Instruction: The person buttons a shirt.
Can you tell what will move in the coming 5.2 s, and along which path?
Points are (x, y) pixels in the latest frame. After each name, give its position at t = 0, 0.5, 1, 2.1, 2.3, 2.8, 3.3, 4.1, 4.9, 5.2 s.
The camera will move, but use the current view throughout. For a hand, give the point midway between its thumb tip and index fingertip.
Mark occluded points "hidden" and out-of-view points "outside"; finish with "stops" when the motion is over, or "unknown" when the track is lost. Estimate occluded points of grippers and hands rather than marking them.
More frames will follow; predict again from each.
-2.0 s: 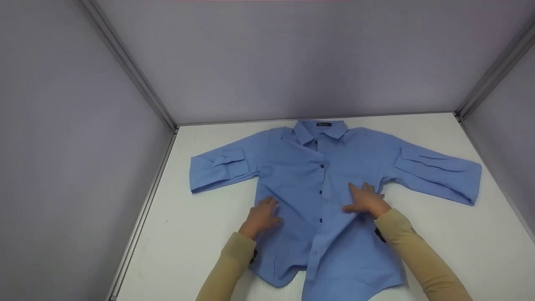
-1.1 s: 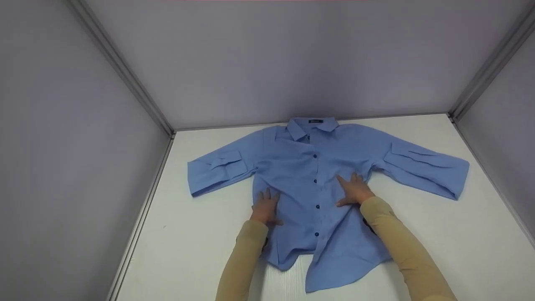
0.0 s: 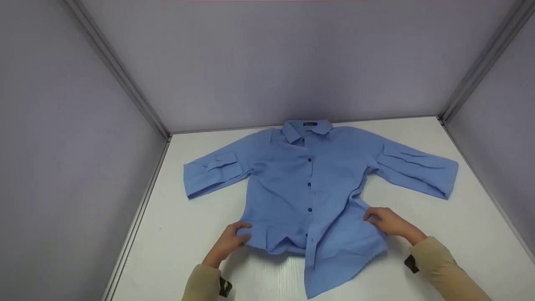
left hand: (250, 231) (242, 244) (255, 202) (249, 222) (266, 205) (275, 191) (278, 185) (283, 181) (286, 176) (287, 171)
right hand: (366, 220) (372, 226) (352, 187) (355, 181) (332, 191) (326, 193) (324, 192) (323, 183) (321, 177) (321, 178)

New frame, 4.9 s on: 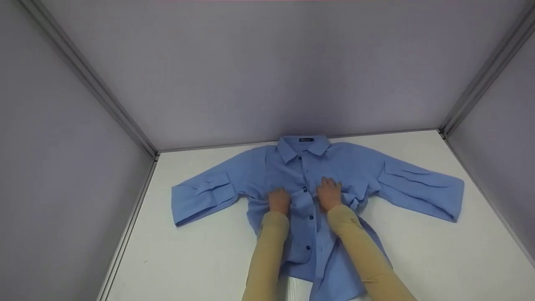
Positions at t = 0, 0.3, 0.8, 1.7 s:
left hand: (282, 197) (283, 193) (285, 191) (284, 181)
right hand: (320, 199) (320, 200) (321, 194) (318, 179)

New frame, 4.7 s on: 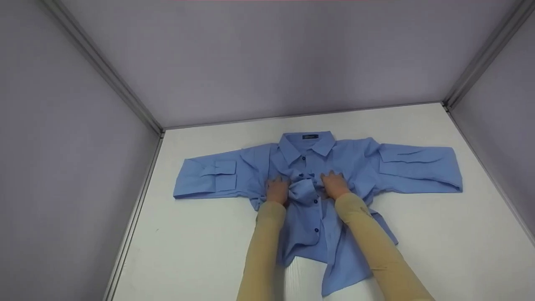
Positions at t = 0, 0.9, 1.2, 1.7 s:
left hand: (284, 186) (294, 165) (301, 164) (303, 158)
right hand: (323, 183) (313, 152) (306, 155) (311, 155)

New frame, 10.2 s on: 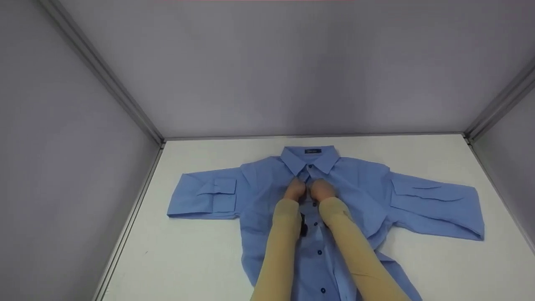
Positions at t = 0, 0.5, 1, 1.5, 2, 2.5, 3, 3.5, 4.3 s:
left hand: (301, 179) (301, 185) (304, 183) (303, 186) (303, 189) (303, 188) (304, 187) (304, 188) (247, 185)
right hand: (314, 194) (315, 191) (314, 182) (313, 187) (312, 185) (311, 187) (312, 187) (316, 187) (363, 191)

